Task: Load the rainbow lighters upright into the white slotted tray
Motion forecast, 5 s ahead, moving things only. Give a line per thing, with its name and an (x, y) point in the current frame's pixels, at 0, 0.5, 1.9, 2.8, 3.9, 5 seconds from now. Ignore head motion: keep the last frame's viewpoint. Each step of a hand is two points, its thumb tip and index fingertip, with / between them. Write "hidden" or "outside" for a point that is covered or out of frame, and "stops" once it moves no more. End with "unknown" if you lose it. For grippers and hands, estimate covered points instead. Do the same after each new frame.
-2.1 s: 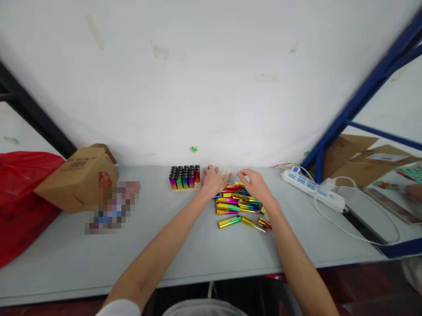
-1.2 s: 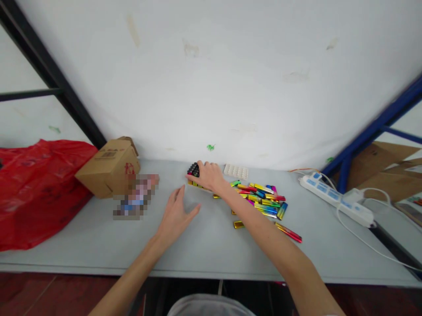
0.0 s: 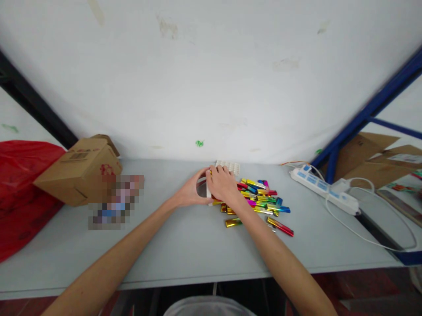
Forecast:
white slotted tray: (208, 187) (207, 186) (206, 188) (208, 188) (192, 181) (200, 167)
left hand: (214, 200)/(212, 169) (213, 202)/(211, 169) (210, 203)/(210, 169) (212, 206)/(212, 169) (198, 190)/(193, 169) (194, 172)/(194, 167)
right hand: (207, 173)/(209, 171) (224, 175)/(222, 177) (222, 179)/(222, 181) (211, 186)/(213, 186) (211, 190)/(212, 188) (229, 174)/(225, 175)

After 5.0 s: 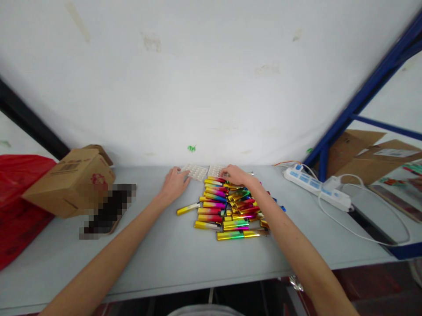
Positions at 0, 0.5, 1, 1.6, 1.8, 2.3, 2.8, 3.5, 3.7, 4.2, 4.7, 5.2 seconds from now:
white slotted tray: (218, 172) (220, 169) (194, 243) (160, 237) (164, 227) (198, 204) (204, 205) stops
red and gold lighter: hidden hidden hidden hidden hidden hidden (226, 181) (212, 193) (214, 187) (217, 189) stops
left hand: (189, 177)/(188, 172) (195, 173)/(194, 170) (181, 198)/(182, 189) (154, 249)/(158, 223) (157, 237)/(163, 215) (193, 214)/(197, 197) (199, 217)/(202, 195) (196, 217)/(196, 200) (197, 217)/(196, 200) (197, 218)/(196, 200) (197, 218)/(196, 200) (194, 219)/(193, 200)
right hand: (223, 177)/(219, 178) (226, 172)/(223, 172) (204, 252)/(203, 251) (179, 242)/(179, 226) (194, 230)/(192, 208) (216, 205)/(213, 196) (224, 175)/(217, 171) (207, 182)/(205, 192) (210, 176)/(205, 185) (203, 183)/(216, 198) (208, 186)/(213, 197) (207, 184)/(211, 196)

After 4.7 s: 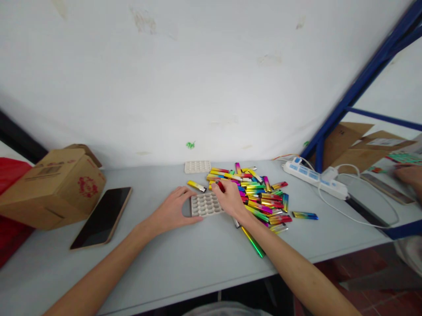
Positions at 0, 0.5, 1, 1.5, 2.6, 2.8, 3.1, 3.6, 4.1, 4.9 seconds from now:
red and gold lighter: (221, 187) (222, 186) (220, 186) (204, 195) (185, 194) stops
green and gold lighter: (254, 243) (254, 243) (254, 243) (254, 243) (249, 236) (252, 231) (243, 202) (216, 186) (217, 189) (218, 189)
left hand: (201, 218)/(198, 199) (198, 220)/(195, 200) (197, 221)/(195, 203) (198, 223)/(194, 202) (198, 220)/(193, 202) stops
right hand: (211, 184)/(218, 194) (211, 181)/(215, 194) (210, 182)/(212, 189) (201, 189)/(207, 198) (251, 239)/(247, 232) (259, 233)/(251, 226) (240, 195)/(239, 189) (205, 179)/(210, 188) (208, 188)/(215, 197) (208, 188)/(215, 197)

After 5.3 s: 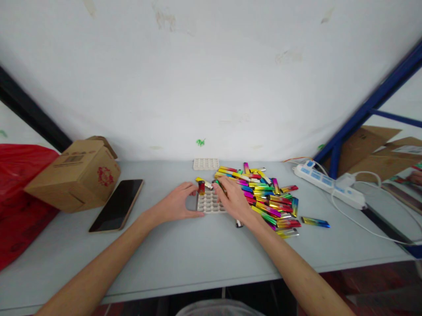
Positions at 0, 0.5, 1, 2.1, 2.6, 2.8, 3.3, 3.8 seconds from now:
green and gold lighter: (222, 188) (204, 193) (197, 194) stops
silver and gold lighter: (204, 182) (204, 182) (204, 182) (207, 186) (211, 177) (210, 178) (217, 181) (220, 183)
left hand: (205, 215)/(198, 198) (205, 214)/(198, 198) (202, 217)/(194, 201) (198, 220)/(191, 202) stops
right hand: (213, 184)/(214, 190) (207, 191)/(208, 196) (209, 187)/(207, 189) (212, 191)/(206, 182) (218, 178)/(215, 174) (217, 177)/(218, 173) (218, 173)/(218, 169) (216, 171)/(214, 175)

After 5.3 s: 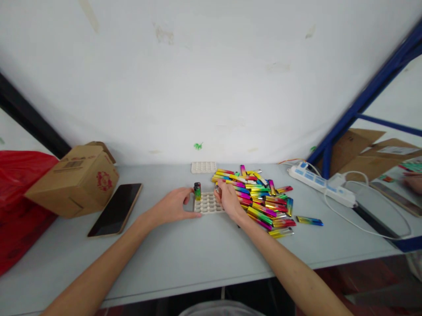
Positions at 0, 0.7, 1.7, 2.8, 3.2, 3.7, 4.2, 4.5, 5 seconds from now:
silver and gold lighter: (219, 190) (206, 189) (198, 200) (197, 195) stops
blue and gold lighter: hidden hidden hidden (233, 183) (234, 175) (221, 183) (219, 183) (219, 185) (226, 189)
right hand: (216, 178)/(220, 199) (204, 187)/(207, 194) (196, 201)/(205, 204) (239, 191)/(236, 188) (228, 177)/(230, 171) (220, 176)/(220, 177) (214, 180)/(210, 183) (213, 181)/(212, 188) (216, 184)/(223, 197)

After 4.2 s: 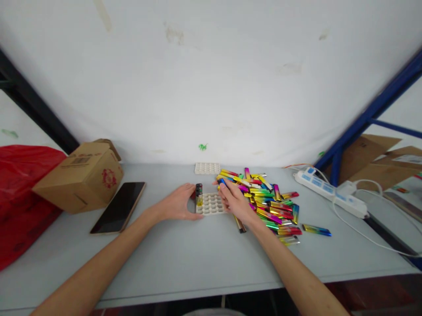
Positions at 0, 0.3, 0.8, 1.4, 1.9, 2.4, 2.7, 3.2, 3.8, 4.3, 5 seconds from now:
blue and gold lighter: (223, 185) (223, 188) (229, 192) (228, 193) (218, 193) (207, 201) (204, 204) (200, 202) stops
pink and gold lighter: hidden hidden hidden hidden hidden hidden hidden hidden (238, 180) (229, 187) (222, 190)
right hand: (218, 183)/(213, 185) (217, 183)/(215, 190) (219, 187)/(226, 200) (218, 187)/(223, 200) (213, 193)/(212, 197) (203, 203)/(207, 206) (201, 205)/(204, 204) (220, 192)/(221, 194) (240, 179)/(234, 180) (229, 179)/(227, 177) (220, 181)/(220, 195)

